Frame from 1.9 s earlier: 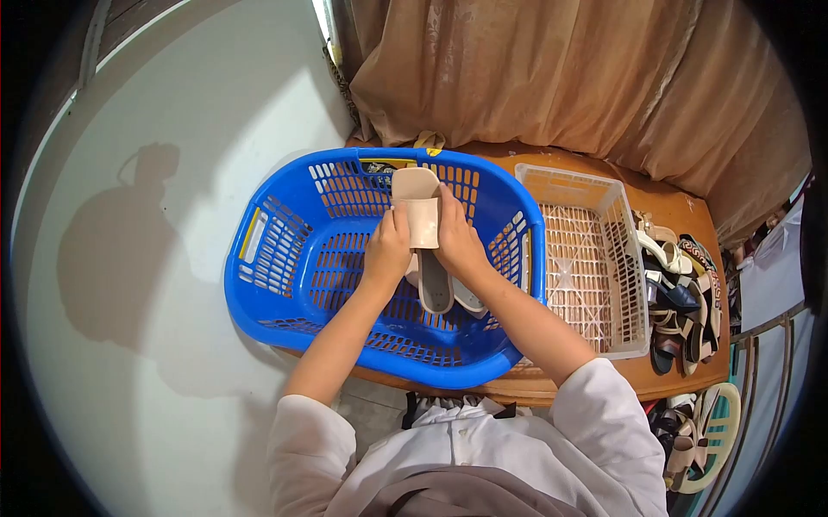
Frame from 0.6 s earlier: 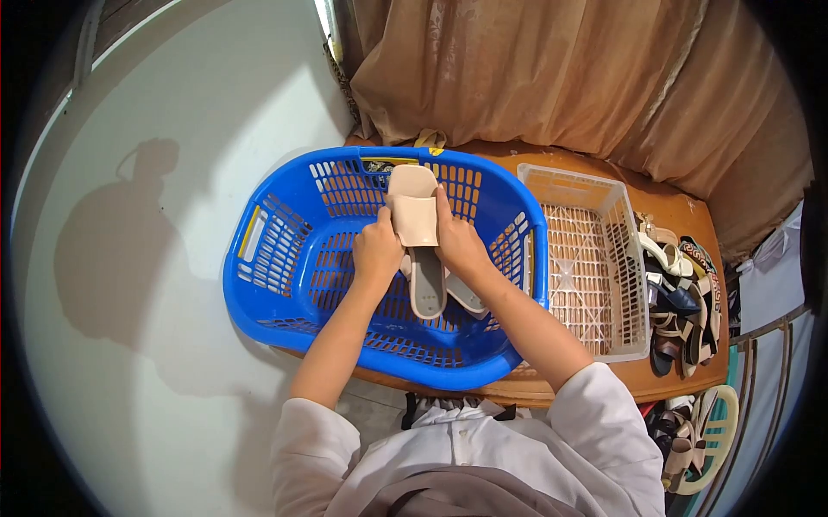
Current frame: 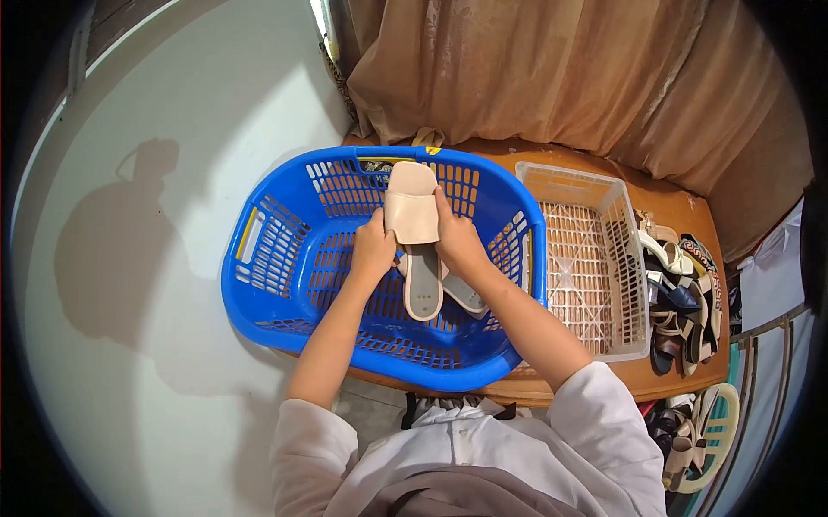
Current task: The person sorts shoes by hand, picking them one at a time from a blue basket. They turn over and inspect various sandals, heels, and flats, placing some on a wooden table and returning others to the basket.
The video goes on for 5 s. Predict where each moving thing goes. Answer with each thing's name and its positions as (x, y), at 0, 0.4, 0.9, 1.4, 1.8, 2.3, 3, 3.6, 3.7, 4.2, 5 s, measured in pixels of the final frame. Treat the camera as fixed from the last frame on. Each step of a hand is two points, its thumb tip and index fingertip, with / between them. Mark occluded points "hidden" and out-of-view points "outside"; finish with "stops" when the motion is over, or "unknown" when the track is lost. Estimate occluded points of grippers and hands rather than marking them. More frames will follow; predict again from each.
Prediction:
beige block-heel sandal: (417, 239) (431, 222) (373, 217) (369, 214) (362, 209) (413, 226) (404, 208) (467, 223) (493, 231) (641, 279) (714, 296)
beige block-heel sandal: (457, 288) (457, 288) (440, 277) (435, 257) (465, 241) (456, 252) (446, 211) (516, 241) (535, 249) (662, 305) (706, 272)
left hand: (397, 225)/(392, 221) (451, 265)/(418, 229) (396, 234)/(391, 236) (372, 212)/(378, 221) (358, 211)/(386, 214) (418, 237)/(437, 244) (409, 213)/(433, 220) (462, 247)/(460, 223) (490, 262)/(483, 224) (644, 315)/(630, 267) (714, 316)/(705, 285)
right hand: (448, 235)/(444, 190) (450, 217)/(461, 183) (445, 302)/(458, 258) (461, 262)/(460, 226) (494, 214)/(476, 199) (472, 218)/(458, 204) (467, 188)/(471, 146) (504, 226)/(506, 202) (527, 239)/(526, 218) (674, 284)/(659, 274) (718, 311)/(712, 294)

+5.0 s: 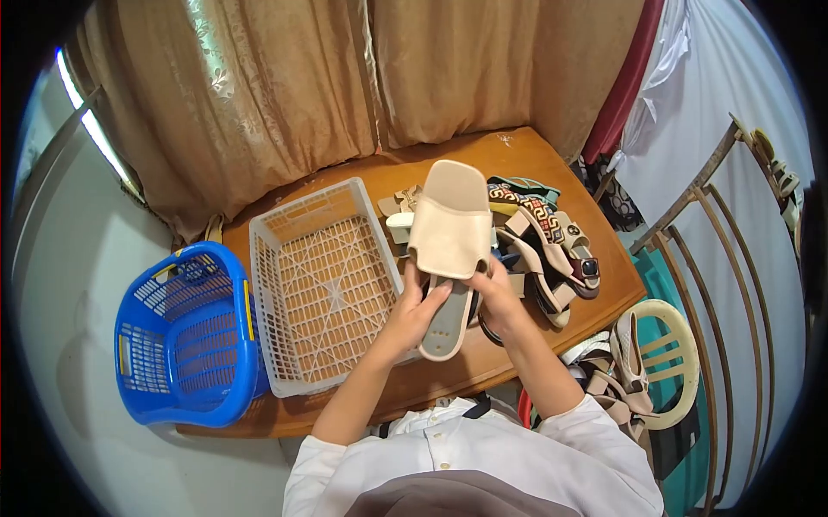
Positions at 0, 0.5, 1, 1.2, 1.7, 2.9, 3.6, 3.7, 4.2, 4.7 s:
beige block-heel sandal: (450, 255) (495, 229) (486, 230) stops
beige block-heel sandal: (438, 228) (498, 192) (498, 211) (495, 208) (498, 209) hidden hidden hidden hidden hidden
blue plastic laundry basket: (189, 339) (189, 339) (189, 339) (189, 339) (189, 339) (189, 339) (199, 349) (202, 350) (201, 342) (201, 342)
left hand: (447, 284)/(427, 249) (393, 292)/(395, 289) (376, 317)/(381, 313) (372, 318)/(377, 316) (364, 319)/(370, 317) (160, 372)/(165, 377) (146, 251)/(145, 250) (161, 247)/(161, 245) (183, 265)/(188, 257) (187, 264)/(187, 274)
right hand: (460, 271)/(461, 249) (499, 228)/(513, 195) (494, 241)/(500, 202) (498, 243)/(498, 193) (498, 240)/(495, 182) (173, 338)/(168, 328) (178, 253)/(181, 237) (181, 255)/(187, 247) (176, 256)/(177, 248) (175, 255)/(178, 249)

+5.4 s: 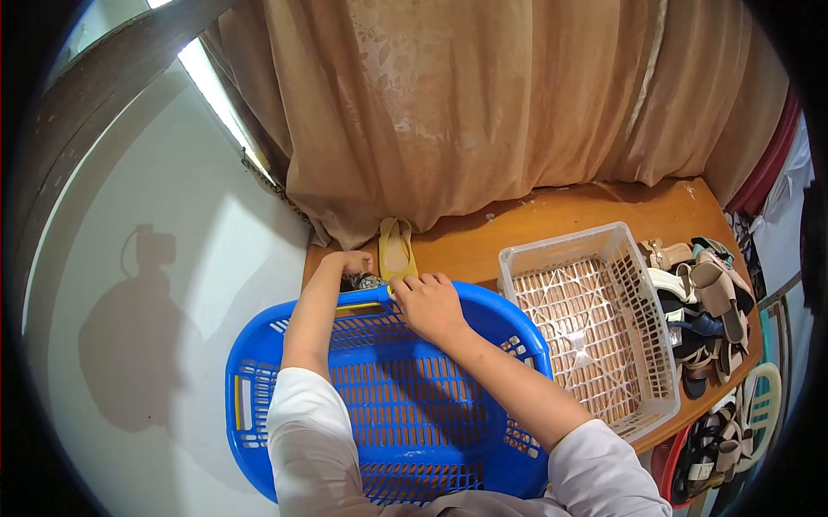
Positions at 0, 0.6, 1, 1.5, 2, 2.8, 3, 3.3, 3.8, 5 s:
black gold-patterned loafer: (365, 282) (375, 284) (375, 282) (376, 263) (401, 309) (411, 411) (422, 395) (386, 402) (308, 409) (305, 403)
yellow slingback flat: (396, 252) (400, 253) (397, 255) (375, 226) (335, 253) (424, 349) (446, 337) (418, 359) (463, 328) (411, 365)
left hand: (366, 278)/(371, 273) (386, 287)/(406, 272) (390, 285)/(405, 282) (371, 228)/(374, 230) (324, 287)/(333, 267) (368, 420)/(376, 389) (450, 433)/(378, 394) (424, 421)/(345, 398) (318, 435)/(312, 392) (355, 432)/(335, 389)
right hand: (396, 295)/(401, 286) (396, 295)/(400, 282) (396, 295)/(399, 281) (398, 302)/(399, 283) (398, 355)/(404, 283) (409, 423)/(407, 393) (418, 401)/(429, 374) (411, 414)/(403, 391) (505, 349)/(534, 314) (444, 392)/(452, 355)

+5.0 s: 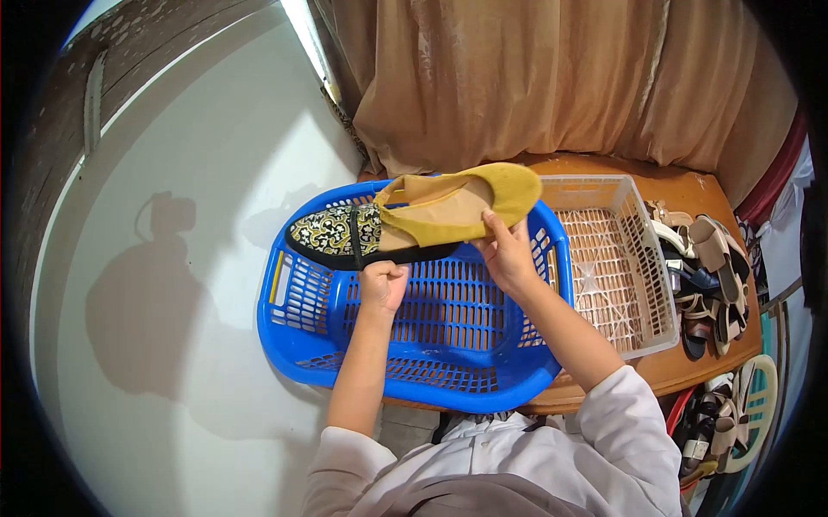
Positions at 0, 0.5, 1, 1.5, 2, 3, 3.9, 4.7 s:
black gold-patterned loafer: (362, 239) (358, 235) (368, 237) (362, 220) (466, 248) (688, 402) (696, 283) (696, 267)
yellow slingback flat: (459, 206) (452, 214) (441, 227) (441, 211) (557, 230) (730, 341) (699, 238) (687, 226)
left hand: (399, 271)/(391, 228) (398, 265)/(388, 219) (414, 274)/(409, 230) (394, 251)/(394, 214) (436, 241)/(434, 228) (671, 421)/(664, 393) (693, 291)/(685, 278) (694, 285)/(681, 260)
right hand: (485, 212)/(492, 194) (504, 195)/(483, 191) (506, 195)/(480, 194) (475, 210)/(462, 206) (602, 227)/(590, 216) (698, 411)/(709, 371) (705, 297)/(710, 278) (707, 274)/(710, 261)

